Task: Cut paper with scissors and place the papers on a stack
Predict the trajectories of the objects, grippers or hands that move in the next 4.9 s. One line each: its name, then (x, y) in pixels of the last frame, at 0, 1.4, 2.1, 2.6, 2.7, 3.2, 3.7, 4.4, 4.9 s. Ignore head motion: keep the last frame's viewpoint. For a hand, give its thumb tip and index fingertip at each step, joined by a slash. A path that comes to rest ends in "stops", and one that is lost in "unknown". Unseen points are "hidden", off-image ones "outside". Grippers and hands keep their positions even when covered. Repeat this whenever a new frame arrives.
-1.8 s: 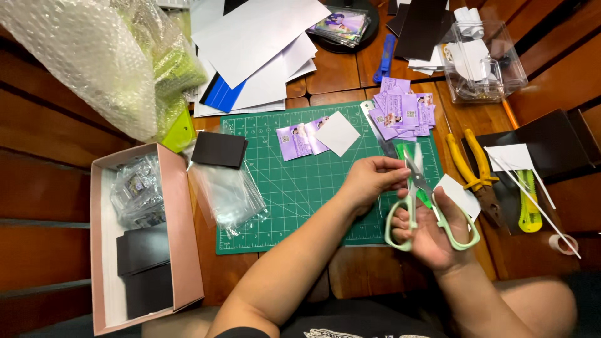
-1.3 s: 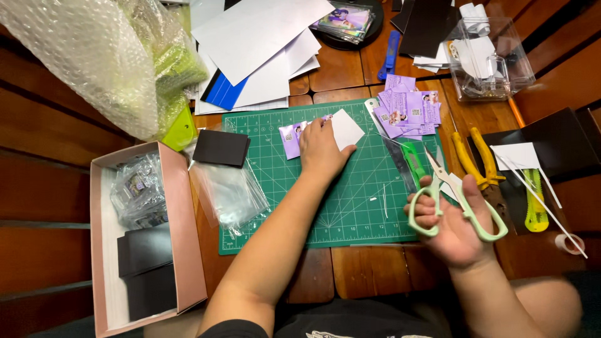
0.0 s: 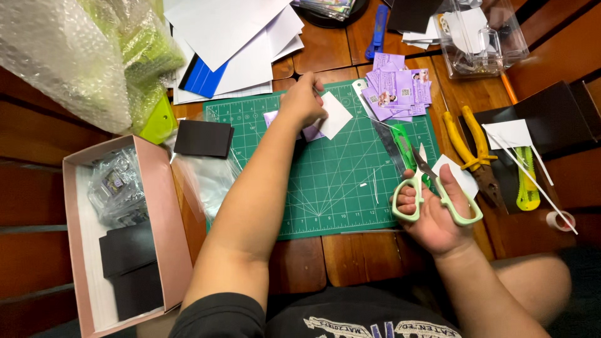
scissors with pale green handles: (427, 178) (408, 182) (411, 181) (406, 186) (405, 186) (404, 189) (404, 191) (397, 193) (392, 193)
purple card with white back: (335, 115) (335, 115) (335, 115) (335, 115) (335, 115) (335, 115) (340, 110) (337, 109) (326, 62)
purple printed card: (313, 131) (316, 124) (318, 118) (315, 124) stops
left hand: (328, 118)/(320, 93) (311, 97)/(311, 74) (330, 136)/(312, 97) (330, 135)/(322, 100) (330, 134)/(323, 98) (337, 123)/(318, 91) (342, 129)/(320, 87) (337, 114)/(326, 90) (315, 79)/(320, 68)
right hand: (444, 167)/(406, 172) (407, 178)/(384, 180) (393, 181)/(389, 173) (390, 186)/(385, 180) (389, 187)/(384, 181) (388, 190)/(383, 184) (388, 194)/(381, 189) (381, 196)/(374, 191) (376, 196)/(372, 189)

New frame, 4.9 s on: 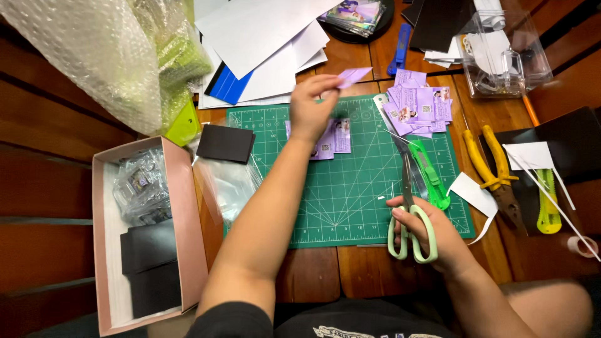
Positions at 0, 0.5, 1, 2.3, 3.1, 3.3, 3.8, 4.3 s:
scissors with pale green handles: (408, 208) (396, 204) (375, 213) (328, 182) stops
purple card with white back: (353, 77) (297, 135) (323, 129) (314, 130) (324, 130) (322, 132) stops
purple printed card: (319, 144) (318, 140) (325, 133) hidden hidden hidden hidden hidden
left hand: (338, 92)/(344, 82) (322, 149)/(305, 126) (339, 142)/(307, 111) (313, 127)/(298, 110) (319, 141)/(311, 124) (318, 141)/(309, 124) (313, 141)/(308, 122) (312, 140)/(310, 123)
right hand: (393, 210)/(389, 203) (383, 208)/(379, 198) (367, 218)/(371, 202) (332, 149)/(343, 128) (322, 143)/(341, 117) (323, 142)/(338, 122) (320, 144)/(331, 124) (319, 143)/(328, 123)

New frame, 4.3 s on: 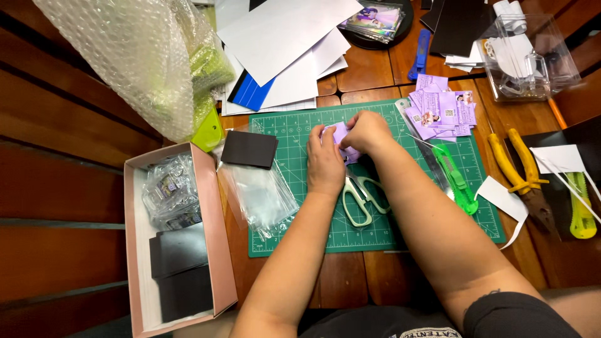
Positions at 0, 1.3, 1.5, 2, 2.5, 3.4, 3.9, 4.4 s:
purple card with white back: (342, 139) (339, 138) (338, 138) (370, 117) (381, 131) (459, 108) stops
white paper scrap with long tail: (502, 199) (502, 199) (502, 199) (502, 199) (502, 199) (502, 199) (502, 199) (492, 192)
thin white paper sliver: (424, 142) (424, 142) (424, 142) hidden hidden hidden (487, 138) hidden
left hand: (335, 145)/(334, 129) (334, 147)/(329, 127) (334, 147)/(330, 127) (321, 138)/(313, 125) (341, 146)/(336, 133) (410, 206)/(423, 192) (424, 200)/(421, 201) (419, 210)/(421, 204)
right hand: (341, 148)/(350, 128) (341, 148)/(347, 130) (340, 148)/(345, 132) (371, 125)/(382, 106) (381, 134)/(389, 118) (424, 145)/(431, 142) (496, 152)/(498, 149) (497, 212)/(501, 211)

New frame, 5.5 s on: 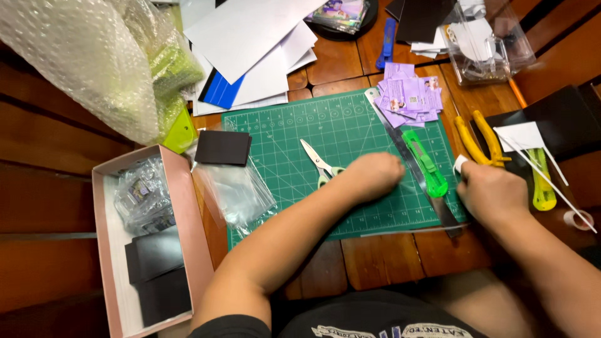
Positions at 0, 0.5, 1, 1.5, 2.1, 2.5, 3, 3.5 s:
white paper scrap with long tail: (460, 165) (472, 156) (379, 125) (380, 111) (382, 148) (401, 158) hidden hidden
left hand: (389, 178)/(388, 178) (400, 147)/(402, 147) (386, 136)/(385, 134) (399, 142)/(367, 123) (359, 129)/(362, 127) (412, 145)/(414, 138) (290, 175)/(266, 163) (334, 189)/(308, 165)
right hand: (460, 186)/(469, 182) (487, 159)/(490, 152) (396, 129)/(398, 122) (391, 103)/(400, 101) (398, 141)/(394, 126) (391, 172)/(386, 152) (575, 142)/(552, 137) outside/(592, 112)

